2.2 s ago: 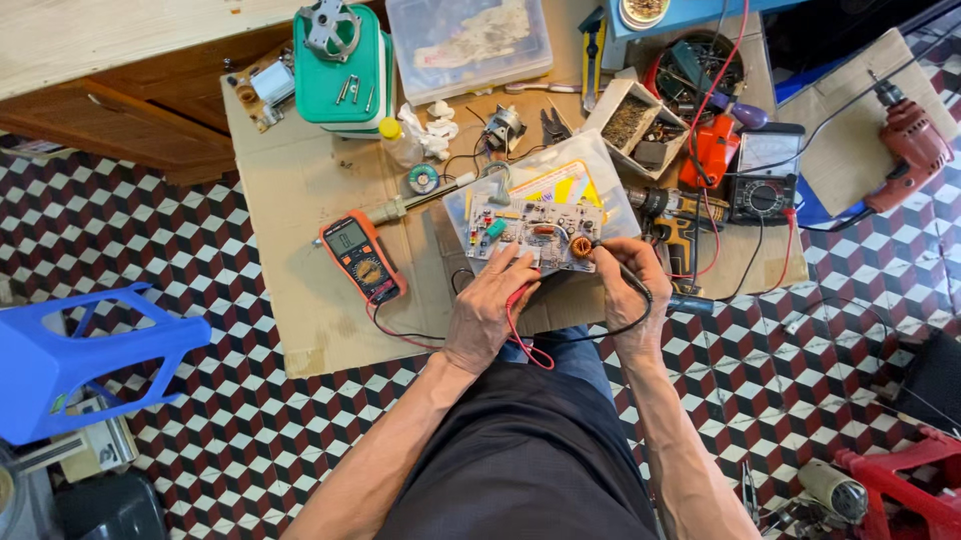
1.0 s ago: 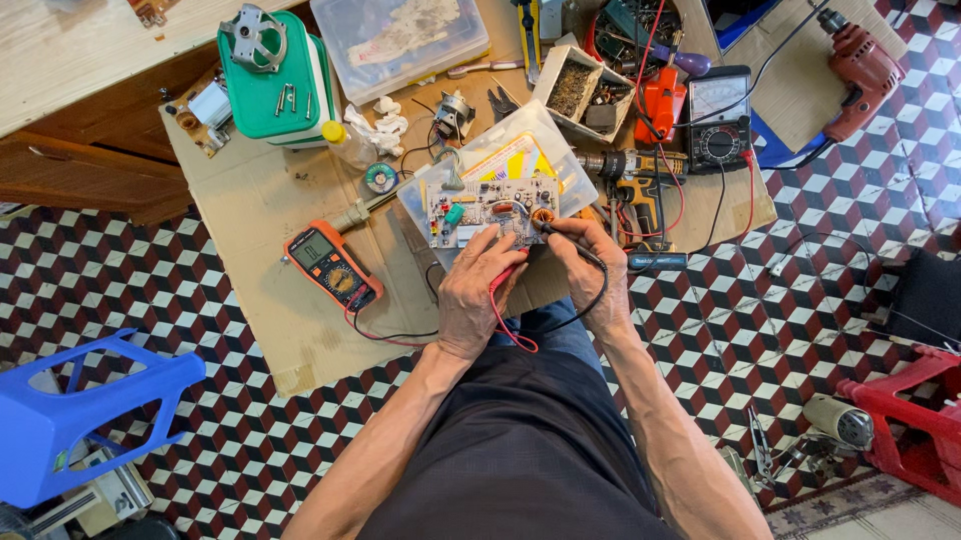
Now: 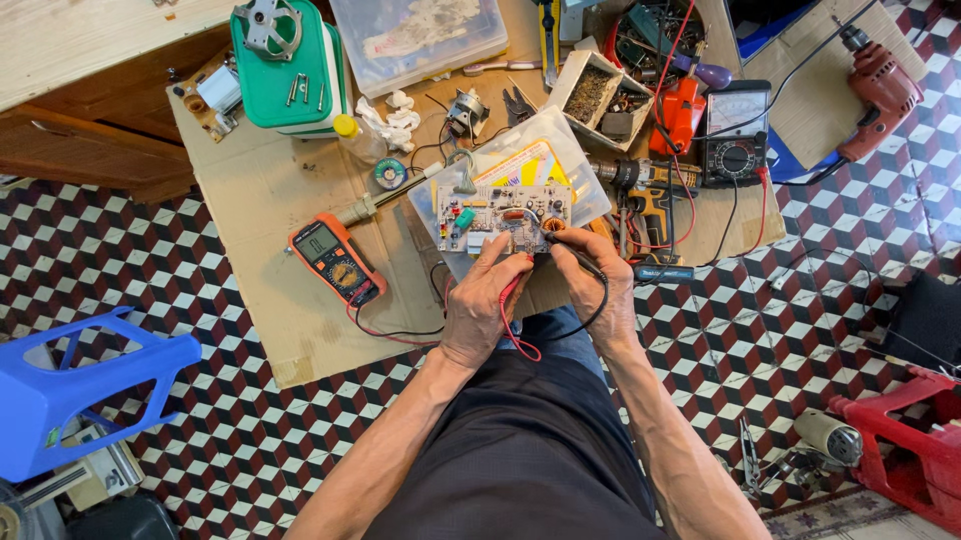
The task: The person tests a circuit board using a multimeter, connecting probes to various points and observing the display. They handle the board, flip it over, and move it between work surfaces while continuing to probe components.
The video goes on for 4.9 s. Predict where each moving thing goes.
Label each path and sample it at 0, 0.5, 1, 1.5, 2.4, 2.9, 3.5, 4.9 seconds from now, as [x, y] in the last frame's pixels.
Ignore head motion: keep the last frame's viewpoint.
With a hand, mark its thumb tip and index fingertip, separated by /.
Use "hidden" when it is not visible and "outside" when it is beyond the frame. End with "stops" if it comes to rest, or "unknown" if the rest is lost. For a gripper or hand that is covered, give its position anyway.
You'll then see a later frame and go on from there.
black multimeter probe: [578, 256] [575, 255] [582, 257] [582, 257] [633, 259] [602, 269] [562, 260] [573, 250]
right hand: [557, 253]/[560, 236] [548, 256]/[555, 236] [549, 256]/[555, 239] [545, 259]/[549, 243] [617, 252]/[620, 236] [599, 270]/[597, 252] [554, 253]/[559, 234] [548, 246]/[554, 227]

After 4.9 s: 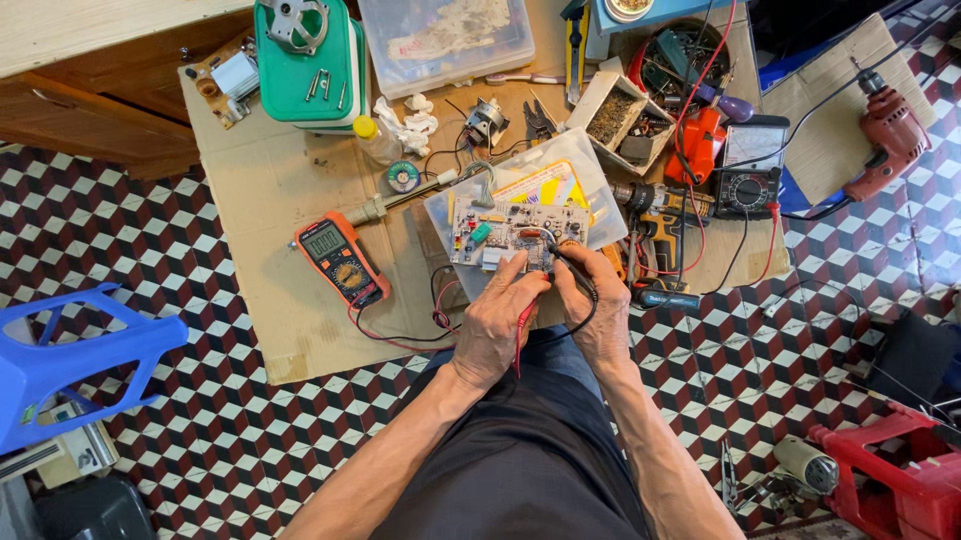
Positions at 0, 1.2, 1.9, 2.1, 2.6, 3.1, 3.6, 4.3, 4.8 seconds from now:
white circuit board with copper coil: [520, 237] [514, 246] [513, 244] [512, 249] [478, 191] [563, 277] [563, 235] [562, 248] [447, 269]
red multimeter probe: [527, 310] [368, 247] [383, 300] stops
black multimeter probe: [574, 270] [388, 228] stops
small oval green and brown board: hidden hidden hidden hidden [397, 128] [449, 189] [457, 232] hidden hidden
left hand: [533, 302]/[543, 282] [359, 251]/[338, 203] [444, 254]/[431, 237] [446, 259]/[432, 240] [373, 260]/[394, 259] [390, 187]/[402, 156] [430, 222]/[457, 222] [468, 270]/[513, 260] [384, 323]/[409, 300]
right hand: [559, 268]/[566, 249] [566, 353]/[560, 306] [580, 269]/[578, 260] [581, 268]/[574, 259] [572, 209]/[563, 197] [652, 264]/[639, 244] [662, 252]/[638, 229] [656, 256]/[646, 238] [550, 249]/[544, 237]

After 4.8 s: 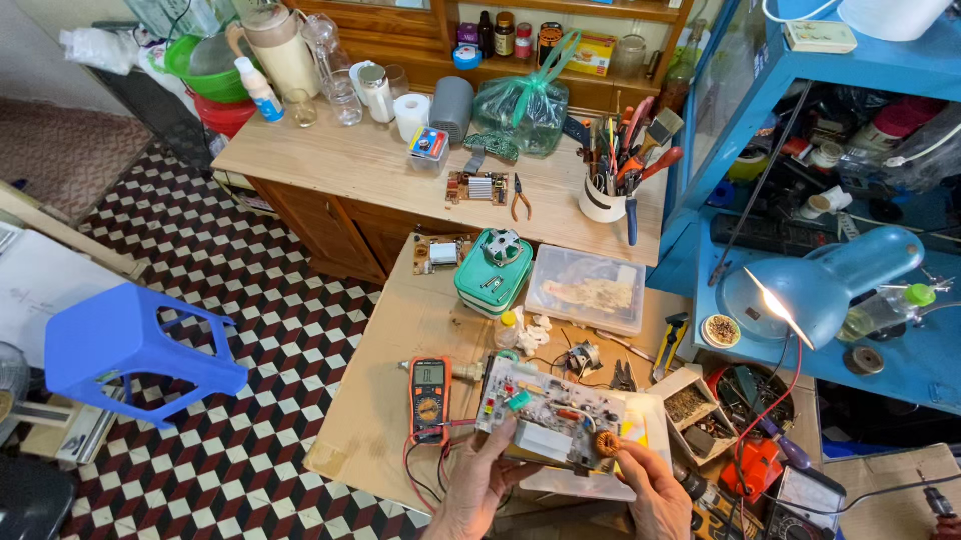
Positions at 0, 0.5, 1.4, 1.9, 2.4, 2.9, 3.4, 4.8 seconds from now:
white circuit board with copper coil: [550, 415] [520, 375] [533, 190] [545, 180] stops
small oval green and brown board: hidden hidden [535, 220] [528, 197] stops
clear plastic box with yellow label: [608, 445] [608, 445] [608, 445] [608, 445] [609, 444] [598, 445] [595, 433] [537, 397]
left hand: [506, 420]/[520, 419] [472, 381]/[489, 373] [519, 196]/[515, 200] [496, 187]/[490, 181] [527, 415]/[527, 436] [543, 447]/[534, 433] [495, 384]/[502, 388] [208, 375]/[251, 371]
right hand: [625, 455]/[622, 443] [571, 394]/[561, 376] unknown

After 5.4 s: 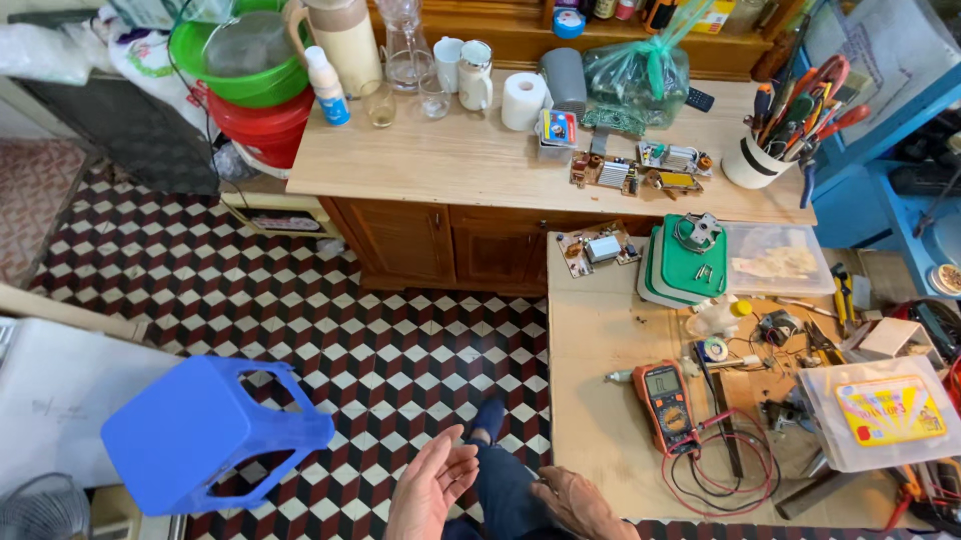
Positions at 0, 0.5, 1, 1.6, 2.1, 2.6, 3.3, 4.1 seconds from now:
tan circuit board with silver heatsink: [599, 249] [599, 249] [599, 249] [583, 242] [635, 179] [693, 187] [695, 197] [666, 183]
brown circuit board with green underside: [607, 174] [607, 174] [607, 174] [606, 171] [594, 175] [610, 132] [619, 117] [602, 108]
LCD display board with ribbon cable: [614, 121] [614, 121] [614, 121] [614, 121] [614, 121] [603, 104] [616, 104] [607, 111]
left hand: [439, 436]/[456, 432] [444, 279]/[454, 288] [539, 204]/[540, 207] [598, 191]/[606, 175] [591, 191]/[599, 183] [598, 143]/[601, 140] [612, 120]/[601, 129] [589, 105]/[585, 116]
right hand: [538, 487]/[542, 476] [535, 362]/[542, 362] [573, 273]/[593, 271] [574, 245]/[605, 228] [628, 166]/[673, 172] [687, 180]/[724, 174] [696, 185]/[713, 195] [680, 168]/[702, 174]

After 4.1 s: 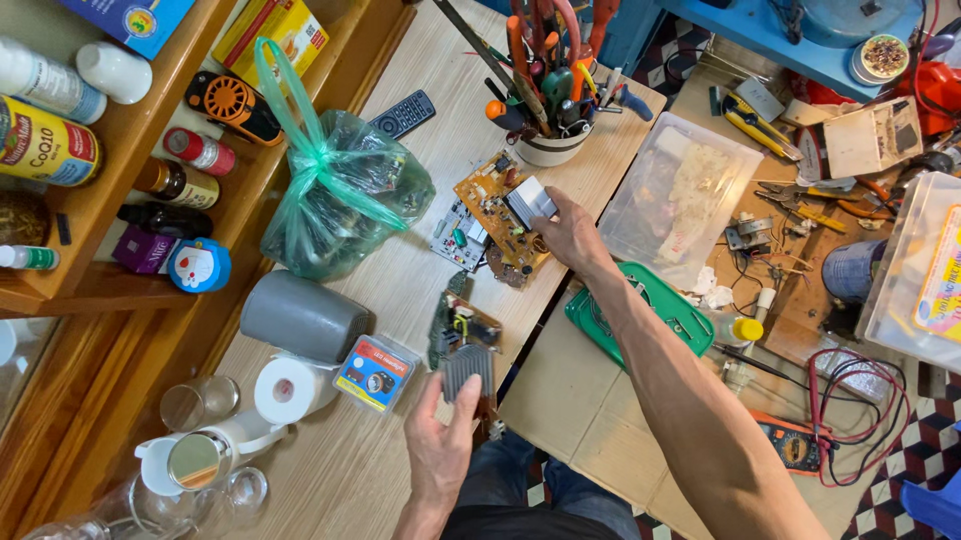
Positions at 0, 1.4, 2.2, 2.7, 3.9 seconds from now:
tan circuit board with silver heatsink: [510, 210] [464, 241] stops
brown circuit board with green underside: [470, 357] outside outside outside outside
LCD display board with ribbon cable: [446, 318] outside outside outside [927, 127]
left hand: [466, 383]/[463, 373] outside outside outside outside
right hand: [535, 221]/[545, 190] outside outside outside outside

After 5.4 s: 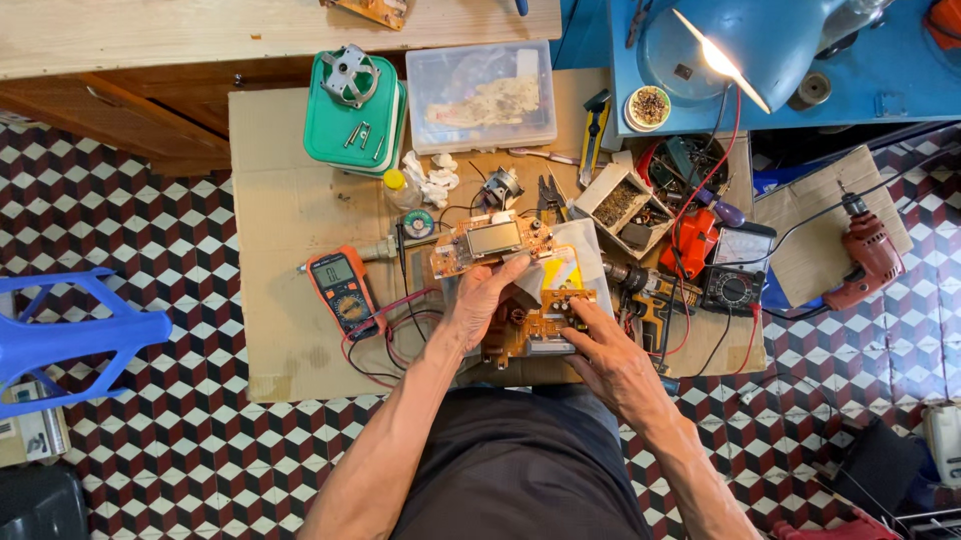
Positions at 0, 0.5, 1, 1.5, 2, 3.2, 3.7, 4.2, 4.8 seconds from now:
brown circuit board with green underside: [538, 326] [542, 332] [531, 334] [533, 335] [536, 338] [541, 298] [531, 299] stops
LCD display board with ribbon cable: [491, 241] [494, 252] [489, 249] [465, 242] [457, 223] [448, 202] [454, 214] [470, 224] [470, 224]
left hand: [519, 263]/[532, 262] [521, 273]/[525, 266] [513, 271]/[514, 261] [487, 261]/[496, 255] [486, 247]/[493, 242] [479, 227]/[487, 218] [478, 214]/[481, 215] [442, 259]/[448, 250] [433, 423]/[456, 429]
right hand: [573, 362]/[566, 330] [586, 353]/[573, 324] [549, 331]/[546, 285] [535, 316]/[511, 283] [536, 313]/[532, 272] [558, 339]/[558, 313] [613, 327]/[615, 309] [691, 350]/[681, 349] [677, 315]/[690, 297]

